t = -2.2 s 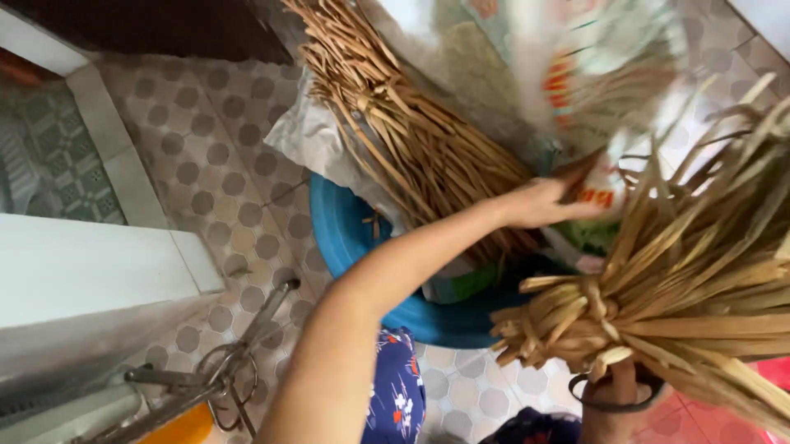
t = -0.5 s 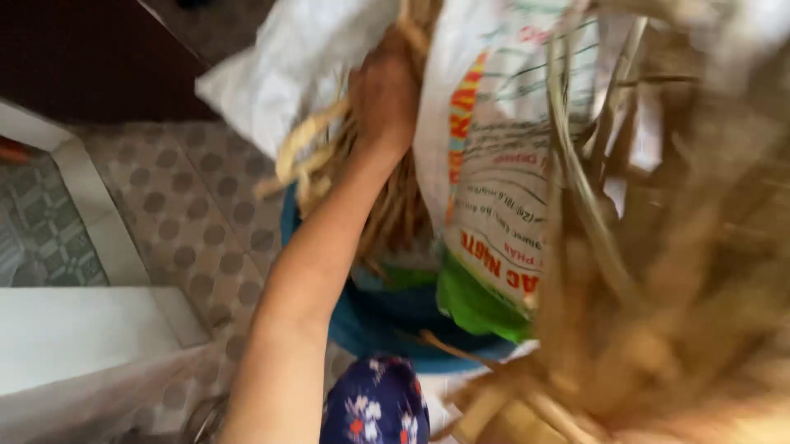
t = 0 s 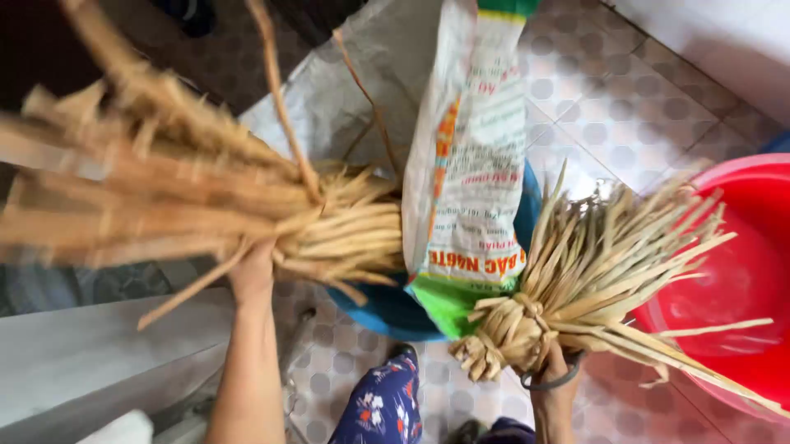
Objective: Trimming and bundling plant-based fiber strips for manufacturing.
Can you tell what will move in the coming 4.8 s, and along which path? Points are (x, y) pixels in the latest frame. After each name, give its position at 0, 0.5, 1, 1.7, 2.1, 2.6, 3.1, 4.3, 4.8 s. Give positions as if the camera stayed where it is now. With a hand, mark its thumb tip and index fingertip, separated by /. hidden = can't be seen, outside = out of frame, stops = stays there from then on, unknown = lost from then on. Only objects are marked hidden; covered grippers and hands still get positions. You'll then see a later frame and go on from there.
folded fiber bundle with double-tied end: (580, 290) (478, 356) outside outside outside outside outside hidden hidden
thick bundle of long dried stalks: (247, 210) (56, 324) (357, 343) outside outside outside outside outside outside
dark metal scissors: (549, 374) outside outside outside outside outside outside hidden hidden
left hand: (273, 230)/(256, 223) (131, 305)/(66, 282) (350, 355)/(344, 325) outside outside outside outside outside outside
right hand: (550, 342)/(562, 327) (455, 428)/(463, 413) outside outside outside outside outside unknown

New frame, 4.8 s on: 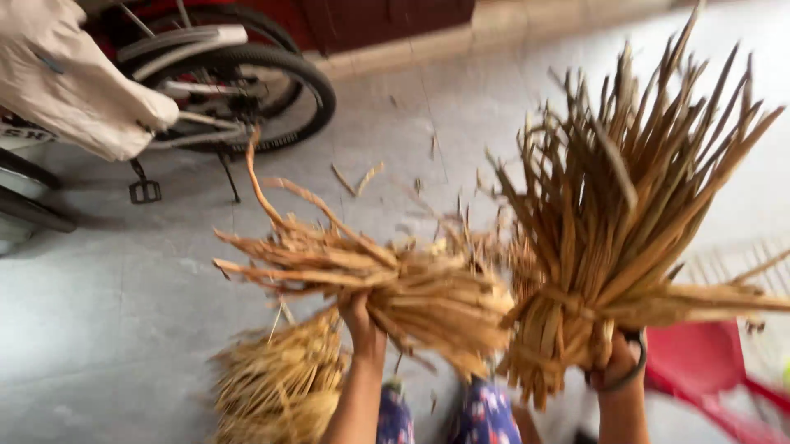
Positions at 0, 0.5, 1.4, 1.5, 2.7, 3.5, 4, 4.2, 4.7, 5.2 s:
folded fiber bundle with double-tied end: (592, 247) (492, 156) (430, 285) (413, 295) (280, 388) (287, 364) stops
thick bundle of long dried stalks: (389, 281) (423, 233) (470, 357) (470, 357) (470, 357) (432, 231) (426, 238) (436, 231) (443, 264) (436, 265)
dark metal scissors: (623, 364) (539, 197) (475, 340) (476, 318) (473, 306) (488, 266) (499, 275) (518, 281) (493, 340) (491, 325)
flat fiber binding strip: hidden hidden hidden hidden hidden hidden (396, 209) (421, 210) (444, 259) (442, 268)
left hand: (370, 278)/(357, 262) (414, 257)/(405, 259) (436, 306)/(430, 282) (420, 311)/(416, 283) (312, 364)/(293, 374) (367, 228)/(364, 240) (396, 211)/(389, 207) (415, 217)/(409, 203) (427, 259)/(429, 254) (451, 275)/(438, 244)
right hand: (590, 320)/(593, 298) (519, 217)/(514, 212) (462, 276)/(457, 269) (469, 255)/(461, 252) (482, 259)/(476, 242) (483, 270)/(483, 259) (495, 279)/(493, 268) (517, 281)/(512, 267) (464, 267)/(462, 245) (464, 261)/(463, 245)

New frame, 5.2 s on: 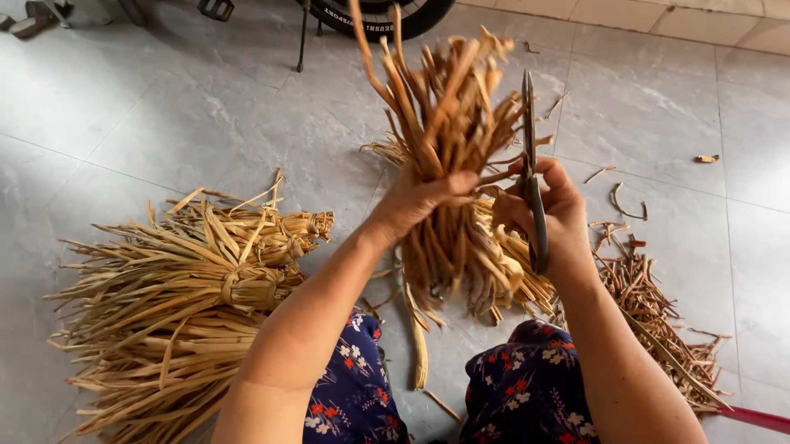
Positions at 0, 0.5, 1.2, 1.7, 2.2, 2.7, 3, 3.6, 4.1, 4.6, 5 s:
thick bundle of long dried stalks: (451, 185) (442, 224) (416, 186) (414, 186) (434, 211) (435, 189) (436, 192) (405, 185) (414, 171) (346, 160) (285, 127)
dark metal scissors: (531, 179) (524, 182) (554, 202) (530, 213) stops
flat fiber binding strip: (457, 196) (446, 204) (423, 171) (420, 178) (440, 205) (491, 182) (516, 183) (458, 205) (462, 200) (465, 285) (502, 280)
left hand: (468, 182)/(471, 145) (456, 185)/(458, 162) (434, 161)/(437, 145) (428, 162)/(429, 149) (461, 192)/(469, 170) (458, 191)/(462, 167) (465, 191)/(468, 178) (437, 159)/(430, 148) (445, 159)/(437, 153) (354, 113)/(342, 111) (266, 76)/(252, 75)
right hand: (500, 200)/(512, 171) (504, 196)/(526, 167) (541, 229)/(528, 212) (542, 217)/(555, 187) (487, 191)/(490, 176) (497, 206)/(504, 205) (513, 190)/(506, 199) (494, 223)/(486, 231) (449, 211)/(453, 194) (515, 333)/(508, 323) (527, 302)/(515, 295)

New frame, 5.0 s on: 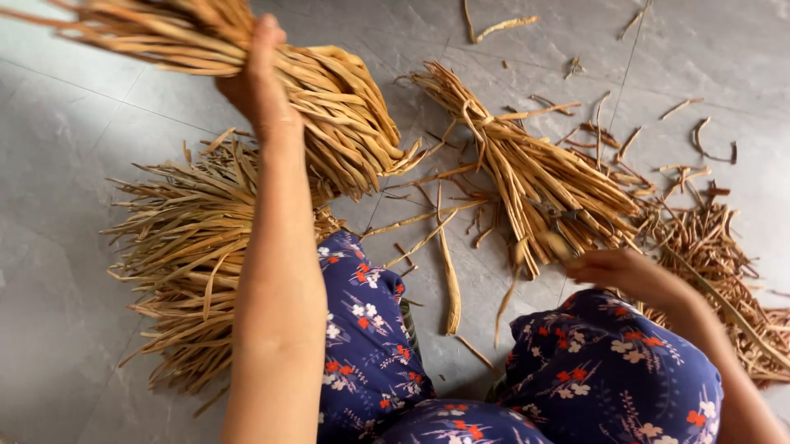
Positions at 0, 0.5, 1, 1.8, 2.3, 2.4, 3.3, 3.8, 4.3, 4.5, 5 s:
thick bundle of long dried stalks: (290, 92) (302, 82) (302, 110) (587, 99) (488, 240) (473, 239) (500, 209) stops
slim knotted bundle of long dried stalks: (525, 173) (525, 173) (543, 139) (534, 138) stops
flat fiber binding strip: (553, 247) (515, 264) (537, 154) (508, 254) hidden hidden hidden hidden hidden hidden (517, 295)
left hand: (269, 27)/(256, 27) (237, 1)/outside (258, 31)/(239, 19) outside (391, 229)/(396, 232) (382, 227)/(387, 231) (532, 237)/(515, 192) (506, 187)/(504, 188) (488, 186)/(480, 187) (524, 231)/(508, 181) (494, 240)/(530, 228)
right hand: (582, 272)/(567, 263) (502, 254)/(495, 254) (536, 149)/(529, 151) (509, 250)/(505, 253) (514, 261)/(511, 261) (514, 260)/(510, 260) (515, 253)/(506, 253) (520, 283)/(511, 287) (512, 272)/(507, 277) (512, 271)/(511, 270) (566, 244)/(561, 245)

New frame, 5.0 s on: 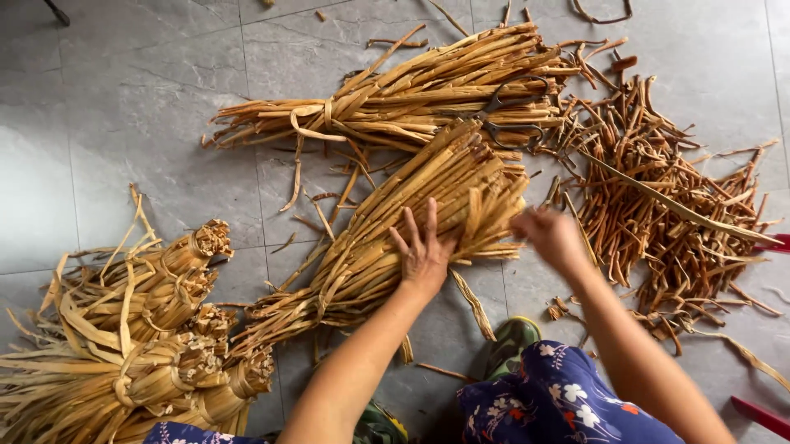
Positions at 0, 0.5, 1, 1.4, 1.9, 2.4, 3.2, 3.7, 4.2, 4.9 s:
dark metal scissors: (491, 117) (495, 134) (552, 158) (582, 249) (567, 267) (572, 266) (566, 278) (567, 270) (549, 267) (572, 278)
left hand: (433, 246)/(466, 220) (432, 253)/(462, 223) (488, 225)/(475, 203) (481, 233)/(475, 230) (479, 227)/(485, 213) (479, 225)/(489, 213) (498, 256)/(497, 222) (446, 198)/(450, 178) (497, 243)/(500, 231) (496, 259)/(490, 250)
right hand: (515, 222)/(511, 220) (501, 144)/(507, 112) (559, 176)/(574, 146) (567, 262)/(568, 231) (543, 285)/(545, 247) (547, 285)/(554, 246) (545, 278)/(547, 262) (547, 269)/(550, 256) (526, 278)/(537, 256) (549, 289)/(549, 270)

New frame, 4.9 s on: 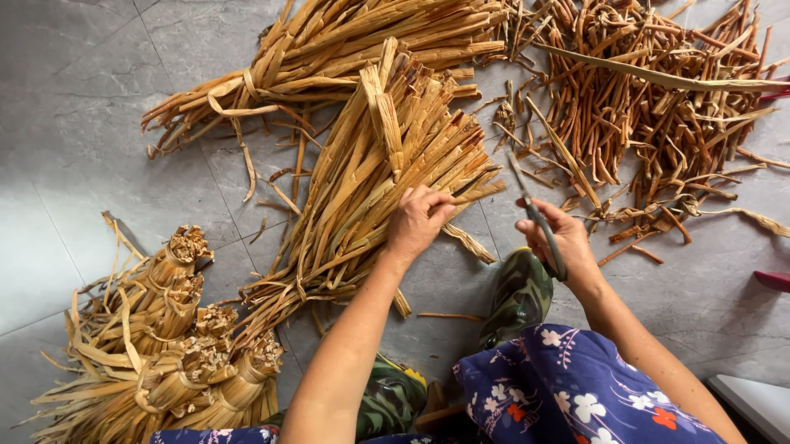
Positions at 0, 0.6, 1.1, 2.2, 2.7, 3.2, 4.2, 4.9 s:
dark metal scissors: (533, 212) (525, 226) (509, 226) (521, 214) (516, 213) (512, 227) (511, 206) (494, 198)
left hand: (456, 209)/(450, 200) (429, 190)/(423, 181) (431, 183)/(425, 174) (449, 203)/(447, 193) (438, 190)/(429, 184) (435, 184)/(430, 181) (433, 188)/(425, 165) (406, 159)/(362, 135)
right hand: (517, 228)/(517, 206) (505, 231)/(513, 207) (494, 228)/(500, 207) (507, 223)/(509, 199) (499, 221)/(508, 196) (498, 236)/(507, 214) (494, 215)/(505, 192) (480, 214)/(496, 186)

